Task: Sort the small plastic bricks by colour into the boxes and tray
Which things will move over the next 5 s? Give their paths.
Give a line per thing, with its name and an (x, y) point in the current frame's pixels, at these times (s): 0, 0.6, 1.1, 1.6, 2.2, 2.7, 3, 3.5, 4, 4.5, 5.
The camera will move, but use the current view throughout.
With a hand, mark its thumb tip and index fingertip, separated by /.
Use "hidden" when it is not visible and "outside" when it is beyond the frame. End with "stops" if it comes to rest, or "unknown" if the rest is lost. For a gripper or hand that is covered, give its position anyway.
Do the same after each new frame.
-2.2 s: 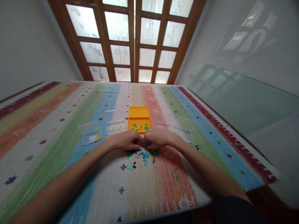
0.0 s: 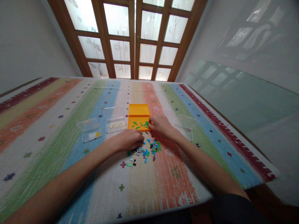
small green brick: hidden (142, 141) (133, 123) (134, 123) (134, 122) (135, 122) (136, 124) hidden hidden hidden hidden
small green brick: hidden hidden hidden hidden (141, 142) (146, 124) (147, 124) hidden hidden hidden hidden
left hand: (140, 144)/(139, 148) (139, 141)/(138, 145) (133, 123)/(132, 126) (131, 124)/(130, 128) (133, 122)/(134, 125) (133, 123)/(135, 124) (134, 124)/(136, 126) (150, 144)/(152, 146) (150, 144)/(150, 147) (146, 145)/(148, 148) (147, 146)/(149, 149)
right hand: (151, 124)/(151, 124) (151, 124)/(150, 124) (147, 136)/(144, 137) (145, 143)/(143, 147) (145, 144)/(142, 145) (147, 126)/(145, 126) (149, 125)/(147, 126) (156, 139)/(155, 140) (156, 138)/(153, 139) (161, 144)/(157, 145) (160, 154)/(155, 146)

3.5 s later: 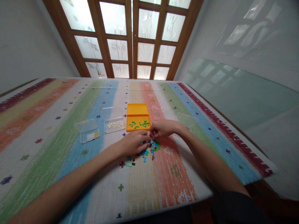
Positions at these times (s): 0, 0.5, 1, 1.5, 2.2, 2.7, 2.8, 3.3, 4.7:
left hand: (149, 144)/(151, 145) (149, 144)/(149, 146) (145, 145)/(147, 147) (146, 145)/(148, 148) (148, 142)/(148, 145) (155, 152)/(155, 155) (155, 152)/(155, 155) (151, 148)/(149, 150) (155, 148)/(155, 150)
right hand: (155, 138)/(154, 139) (155, 137)/(152, 138) (160, 143)/(156, 144) (159, 153)/(154, 146) (160, 149)/(156, 144) (161, 147)/(160, 146) (161, 146)/(160, 146) (161, 141)/(161, 144) (164, 147)/(159, 146)

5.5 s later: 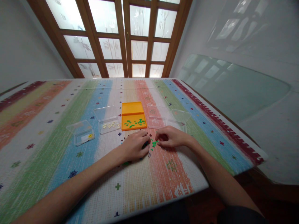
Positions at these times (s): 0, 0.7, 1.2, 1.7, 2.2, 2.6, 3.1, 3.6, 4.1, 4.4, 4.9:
small green brick: hidden hidden hidden hidden (145, 139) (127, 124) (127, 126) (127, 120) (125, 117) (127, 121) hidden
small green brick: hidden hidden hidden (154, 143) (154, 143) (154, 141) (154, 140) (149, 135) (135, 118) (134, 118) hidden
left hand: (148, 146)/(149, 146) (148, 145)/(149, 146) (147, 144)/(148, 147) (147, 145)/(148, 147) (142, 139)/(144, 141) (125, 125)/(127, 127) (124, 126)/(126, 127) (126, 119)/(126, 121) (124, 118)/(125, 120) (126, 122)/(127, 125) (138, 135)/(140, 137)
right hand: (160, 144)/(157, 143) (156, 144)/(155, 144) (158, 143)/(155, 143) (157, 143)/(154, 145) (156, 143)/(155, 145) (156, 142)/(155, 143) (156, 140)/(155, 142) (150, 136)/(150, 136) (138, 120)/(135, 121) (139, 120)/(134, 121) (151, 131)/(150, 132)

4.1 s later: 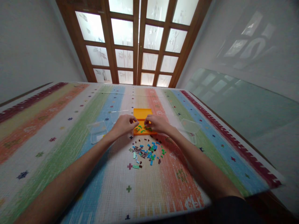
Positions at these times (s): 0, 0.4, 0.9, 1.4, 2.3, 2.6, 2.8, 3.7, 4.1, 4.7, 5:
left hand: (137, 123)/(137, 125) (138, 127)/(139, 129) (149, 140)/(151, 142) (162, 154)/(160, 156) (159, 151)/(159, 155) (159, 152)/(158, 155) (158, 152)/(158, 155) (162, 153)/(161, 155) (161, 151)/(160, 156) (158, 149)/(159, 149) (158, 150)/(159, 151)
right hand: (148, 126)/(145, 127) (149, 126)/(145, 126) (162, 138)/(161, 139) (166, 154)/(165, 153) (167, 153)/(166, 154) (168, 152)/(167, 154) (168, 153)/(168, 154) (167, 148)/(163, 150) (166, 148)/(164, 151) (167, 151)/(166, 152) (167, 152)/(165, 151)

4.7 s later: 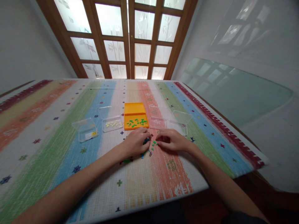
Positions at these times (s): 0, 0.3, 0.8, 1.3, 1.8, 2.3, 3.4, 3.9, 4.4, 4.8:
left hand: (149, 142)/(150, 142) (150, 143)/(150, 144) (148, 143)/(148, 145) (151, 143)/(151, 146) (152, 144)/(153, 145) (151, 144)/(150, 145) (154, 144)/(153, 146) (153, 145)/(152, 146) (154, 145)/(157, 148) (155, 145)/(155, 150)
right hand: (158, 143)/(158, 144) (157, 145)/(156, 144) (155, 146)/(154, 149) (160, 140)/(158, 142) (159, 138)/(159, 141) (160, 139)/(159, 141) (159, 142)/(160, 143) (160, 141)/(160, 143) (162, 140)/(161, 142) (160, 138)/(160, 138)

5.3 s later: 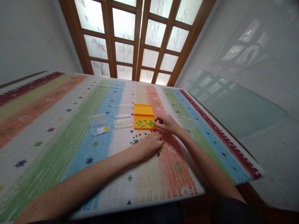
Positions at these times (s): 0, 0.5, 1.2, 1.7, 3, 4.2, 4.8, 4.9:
small green brick: hidden hidden (164, 148) (164, 147) (149, 118) (153, 121) hidden hidden
left hand: (160, 144)/(160, 148) (159, 147)/(157, 149) (158, 146)/(157, 146) (160, 146)/(157, 146) (138, 118)/(137, 118) (136, 117)/(140, 114) (142, 147)/(144, 146) (139, 156)/(141, 155)
right hand: (155, 123)/(154, 125) (152, 120)/(150, 120) (166, 149)/(163, 150) (166, 149)/(166, 151) (150, 120)/(148, 119) (155, 122)/(151, 123) (162, 152)/(159, 152) (161, 152)/(160, 153)

